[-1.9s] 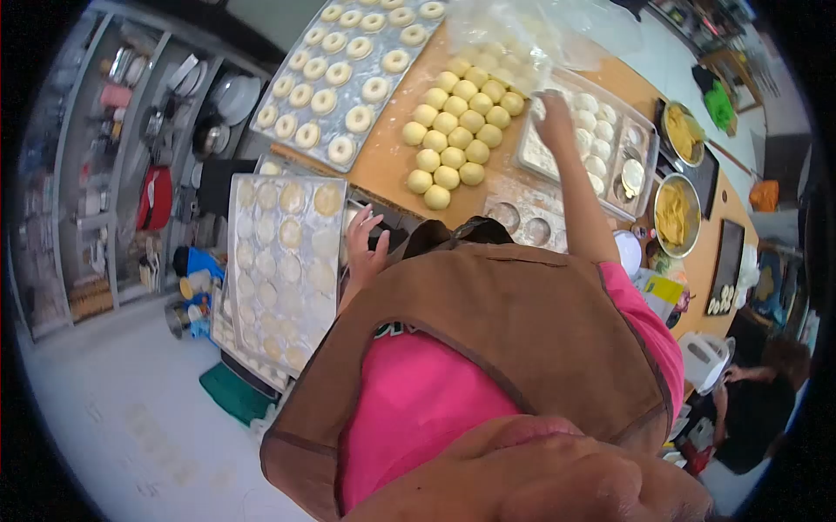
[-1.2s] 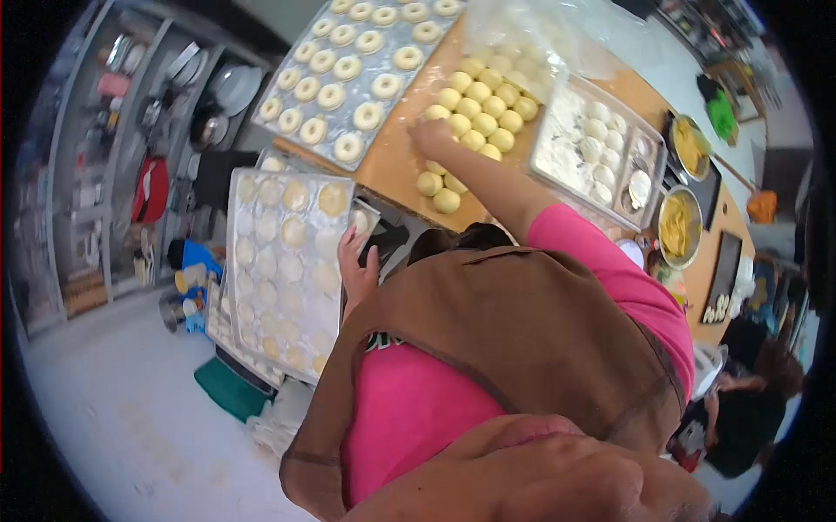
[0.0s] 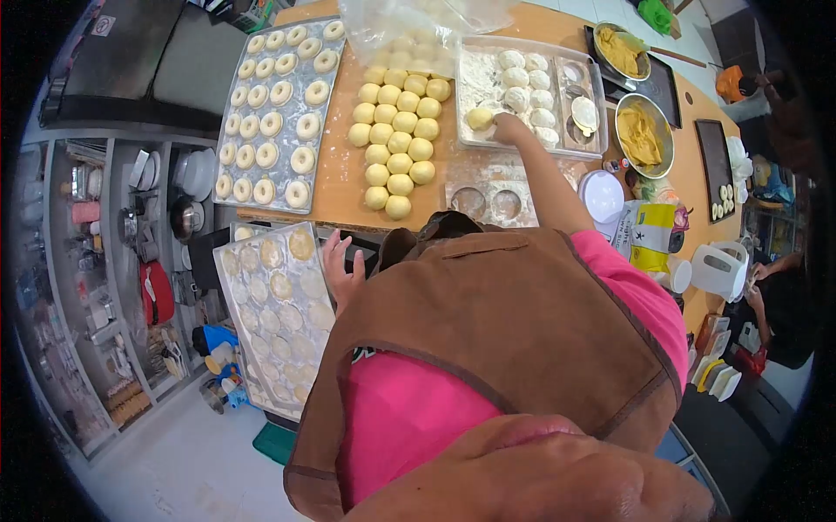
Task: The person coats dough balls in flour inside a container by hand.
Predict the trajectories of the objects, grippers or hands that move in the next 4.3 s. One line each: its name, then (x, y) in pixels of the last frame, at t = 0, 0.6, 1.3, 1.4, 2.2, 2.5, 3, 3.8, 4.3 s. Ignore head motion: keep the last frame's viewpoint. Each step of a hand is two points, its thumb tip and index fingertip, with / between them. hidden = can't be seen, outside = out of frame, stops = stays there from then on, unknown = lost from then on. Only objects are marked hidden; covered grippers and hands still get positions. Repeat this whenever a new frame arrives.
dough ball: (479, 119) (483, 128) (515, 115) (515, 114) (509, 114) (499, 112) (510, 114) stops
left hand: (359, 250)/(348, 236) (355, 250)/(345, 237) (357, 250)/(346, 238) (358, 250)/(347, 237) (358, 244)/(348, 230) (357, 248)/(348, 233) (359, 245)/(348, 230) (347, 261)/(335, 248) (338, 274)/(326, 264)
right hand: (493, 134)/(494, 124) (484, 130)/(474, 113) (523, 119)/(511, 106) (524, 120)/(514, 108) (508, 116)/(509, 100) (500, 112)/(502, 97) (506, 116)/(506, 101) (373, 136)/(358, 126) (353, 134)/(345, 133)

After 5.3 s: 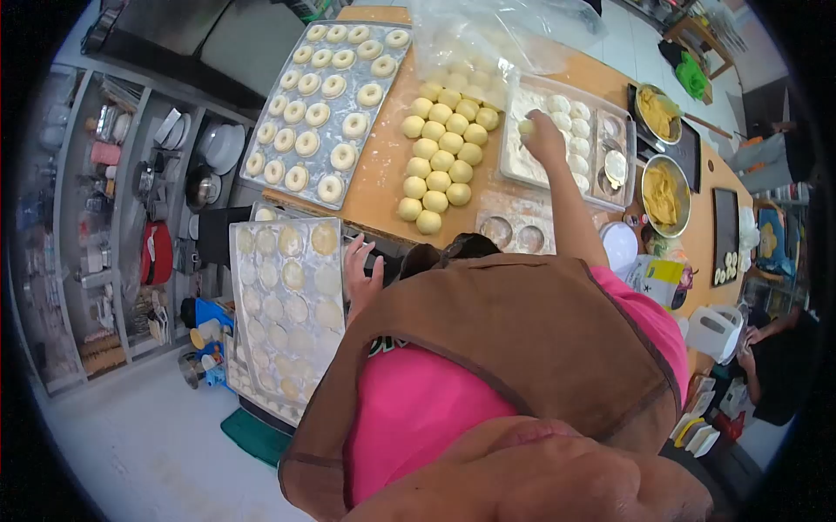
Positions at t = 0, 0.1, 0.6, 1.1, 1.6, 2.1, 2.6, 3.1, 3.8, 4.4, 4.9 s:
dough ball: (526, 128) (528, 144) (516, 147) (534, 141) (542, 164) (562, 168) (555, 157) stops
dough ball: (413, 127) (413, 127) (413, 127) (413, 127) (413, 127) (413, 127) (413, 127) (408, 126) (502, 113) (511, 142) (532, 154)
left hand: (378, 255)/(370, 241) (384, 252)/(376, 236) (383, 259)/(374, 244) (386, 258)/(378, 242) (392, 256)/(386, 241) (393, 252)/(387, 236) (387, 250)/(379, 235) (375, 259)/(365, 245) (385, 245)/(380, 230) (394, 248)/(389, 232) (396, 246)/(391, 231)
right hand: (521, 129)/(527, 109) (529, 146)/(531, 129) (507, 167)/(506, 128) (537, 139)/(528, 131) (541, 171)/(533, 155) (558, 174)/(558, 164) (434, 135)/(422, 118) (405, 126)/(403, 122) (495, 115)/(499, 90) (508, 151)/(509, 122) (533, 151)/(528, 147)

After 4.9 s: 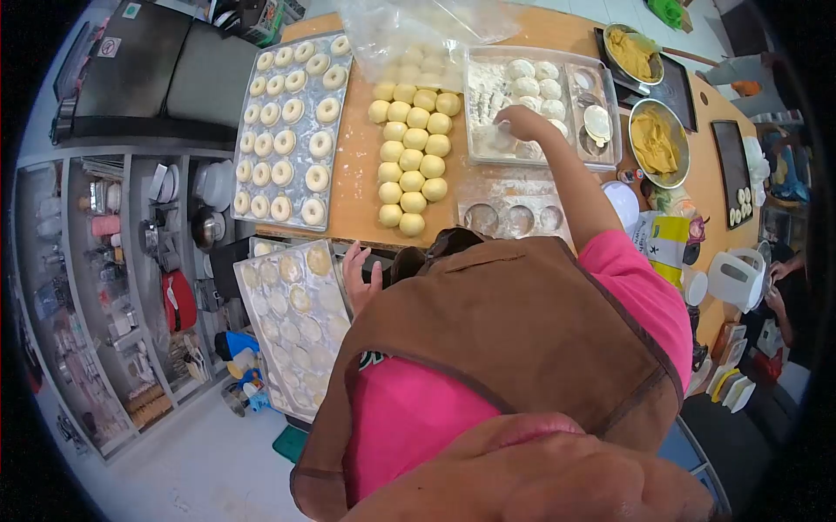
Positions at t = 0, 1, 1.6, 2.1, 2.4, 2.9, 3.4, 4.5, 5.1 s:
dough ball: (502, 130) (492, 77) (496, 71) stops
dough ball: (379, 112) (379, 112) (377, 111) (377, 112) (374, 103) (494, 108) (496, 111) (490, 93) (498, 92)
left hand: (376, 261)/(367, 248) (373, 265)/(365, 251) (374, 263)/(362, 250) (364, 275)/(352, 264) (366, 269)/(355, 258) (377, 263)/(368, 248) (381, 268)/(372, 253) (375, 263)/(366, 250) (376, 262)/(365, 248)
right hand: (502, 127)/(496, 124) (501, 77)/(487, 65) (386, 114)/(372, 102) (372, 112)/(368, 110) (368, 110)/(353, 98) (491, 109)/(492, 85) (486, 144)/(478, 136) (499, 100)/(484, 89) (419, 96)/(411, 81)

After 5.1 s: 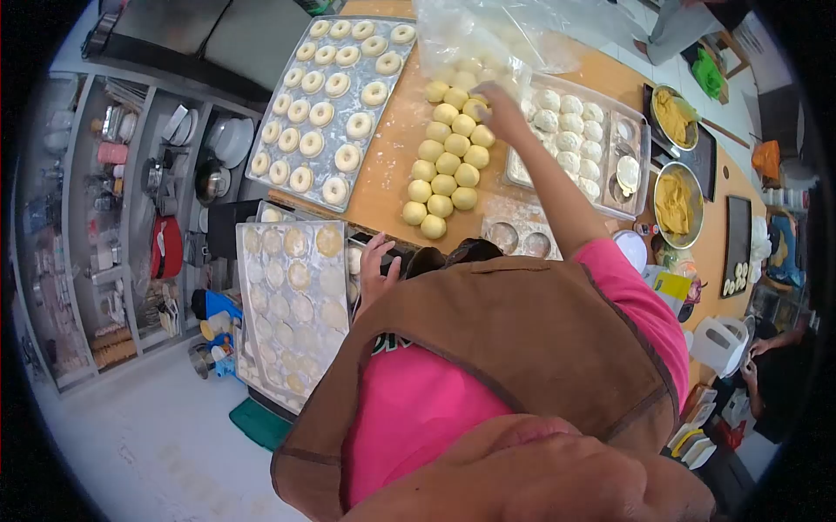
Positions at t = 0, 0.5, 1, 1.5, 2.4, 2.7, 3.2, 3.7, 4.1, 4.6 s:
dough ball: (436, 91) (432, 91) (432, 95) (433, 95) (417, 84) (527, 114) (523, 158) (541, 157) (539, 149) (540, 137)
left hand: (397, 256)/(389, 240) (378, 258)/(369, 243) (380, 250)/(372, 235) (382, 249)/(375, 234) (388, 250)/(380, 234) (400, 249)/(393, 233) (413, 263)/(408, 247) (426, 277)/(421, 259) (429, 272)/(425, 256) (429, 268)/(424, 252)
right hand: (478, 106)/(475, 89) (425, 85)/(413, 75) (428, 91)/(424, 86) (429, 91)/(426, 85) (416, 80)/(408, 62) (524, 116)/(528, 94) (517, 161)/(519, 145) (546, 155)/(540, 147) (544, 163)/(537, 142) (544, 136)/(537, 123)

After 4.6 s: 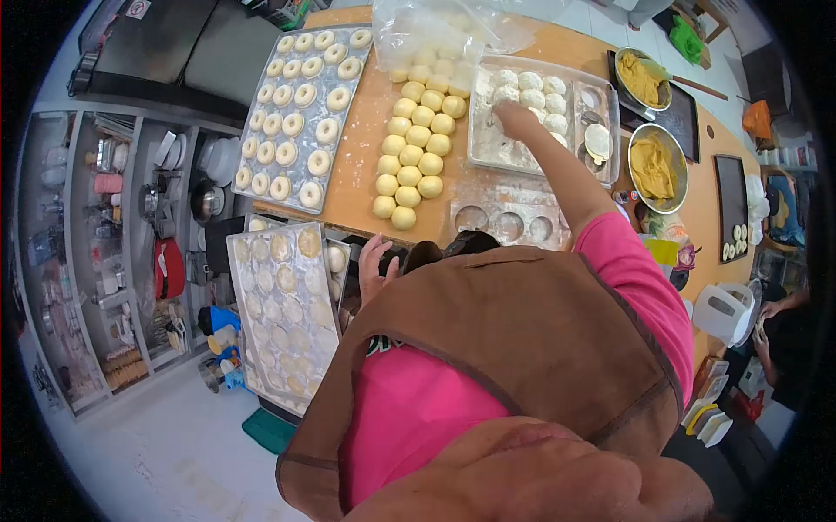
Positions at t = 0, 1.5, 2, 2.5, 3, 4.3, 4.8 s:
dough ball: (400, 74) (400, 74) (400, 74) (402, 63) (398, 66) (495, 131) (503, 121)
clear plastic sheet: (444, 37) (458, 15) (464, 12) (458, 18) (461, 30) stops
left hand: (395, 256)/(387, 240) (364, 182)/(358, 165) (396, 87)/(410, 59) (401, 80)/(412, 61) (401, 73)/(404, 59) (504, 152)/(522, 128) (501, 130)/(496, 100)
right hand: (504, 115)/(496, 104) (410, 23)/(407, 24) (424, 20)/(414, 12) (415, 27)/(405, 14) (501, 74)/(504, 60) (532, 128)/(533, 124) (514, 122)/(509, 117)

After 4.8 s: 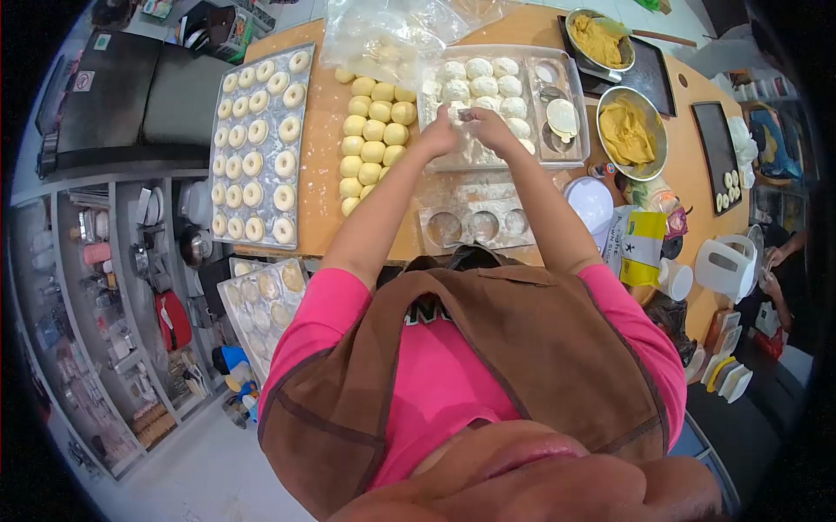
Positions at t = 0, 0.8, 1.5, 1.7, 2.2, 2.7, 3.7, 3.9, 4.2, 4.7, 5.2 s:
dough ball: (456, 117) (448, 137) (446, 136) (456, 139) (452, 145) (453, 139) (461, 130) (461, 130) (461, 130) (461, 130) hidden
left hand: (454, 130)/(444, 98) (434, 141)/(439, 130) (370, 186)/(356, 171) (365, 199)/(353, 186) (362, 221)/(351, 210) (357, 232)/(346, 220) (357, 237)/(348, 232) (354, 236)/(349, 233) (363, 217)/(357, 219) (432, 165)/(427, 145) (333, 260)/(288, 249)
right hand: (466, 118)/(460, 113) (458, 130)/(446, 121) (455, 129)/(445, 126) (466, 136)/(455, 133) (464, 147)/(444, 137) (462, 136)/(448, 129) (485, 117)/(473, 110) (487, 120)/(472, 107) (488, 123)/(472, 107) (501, 131)/(491, 115) (398, 127)/(384, 103)

